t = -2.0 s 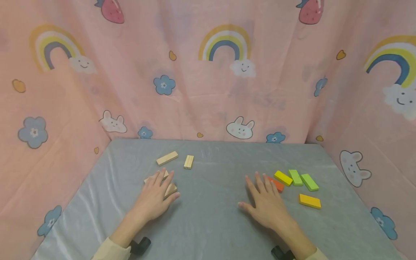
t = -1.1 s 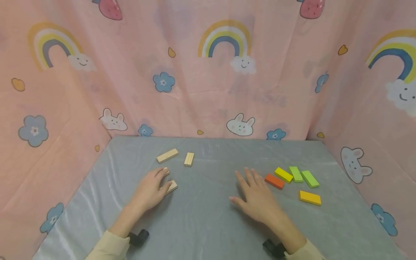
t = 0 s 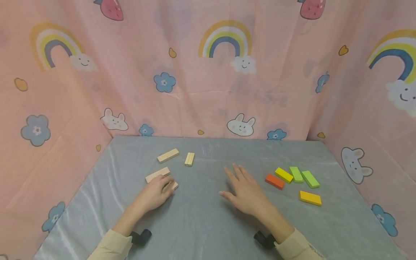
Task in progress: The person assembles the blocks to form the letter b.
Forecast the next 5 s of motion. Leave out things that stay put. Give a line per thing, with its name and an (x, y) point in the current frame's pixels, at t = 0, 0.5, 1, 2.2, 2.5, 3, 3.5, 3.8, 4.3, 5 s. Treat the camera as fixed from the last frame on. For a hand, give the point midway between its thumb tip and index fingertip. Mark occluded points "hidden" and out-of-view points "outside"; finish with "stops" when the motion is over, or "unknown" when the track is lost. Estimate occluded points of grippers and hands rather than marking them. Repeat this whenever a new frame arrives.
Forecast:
plain wooden block: (172, 186) (171, 190) (175, 192) (196, 196) (199, 200) (204, 201) (209, 207) (211, 211) stops
left hand: (184, 184) (185, 189) (188, 190) (208, 195) (210, 198) (216, 200) (221, 206) (223, 211) stops

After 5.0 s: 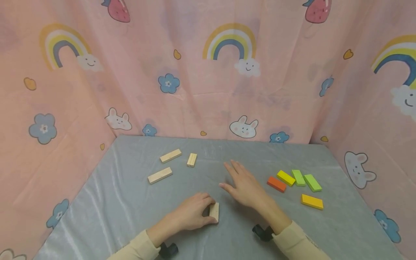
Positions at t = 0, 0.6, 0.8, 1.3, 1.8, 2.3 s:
left hand: (225, 212) (217, 202) (213, 197) (198, 182) (184, 171) (175, 169)
right hand: (232, 174) (231, 175) (230, 177) (228, 185) (223, 199) (221, 209)

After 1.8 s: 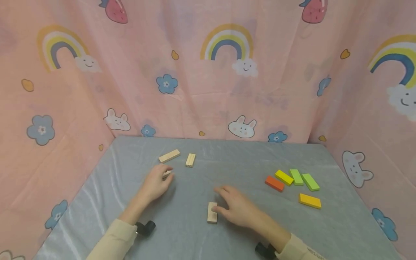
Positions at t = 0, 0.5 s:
left hand: (183, 171) (174, 169)
right hand: (221, 199) (219, 209)

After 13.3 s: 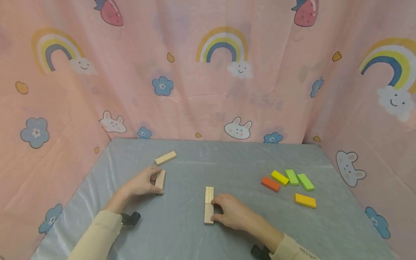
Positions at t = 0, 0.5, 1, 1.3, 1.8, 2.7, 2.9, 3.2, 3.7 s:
plain wooden block: (160, 181) (161, 179) (168, 177) (171, 175) (179, 175) (192, 174) (194, 173) (198, 172) (204, 171)

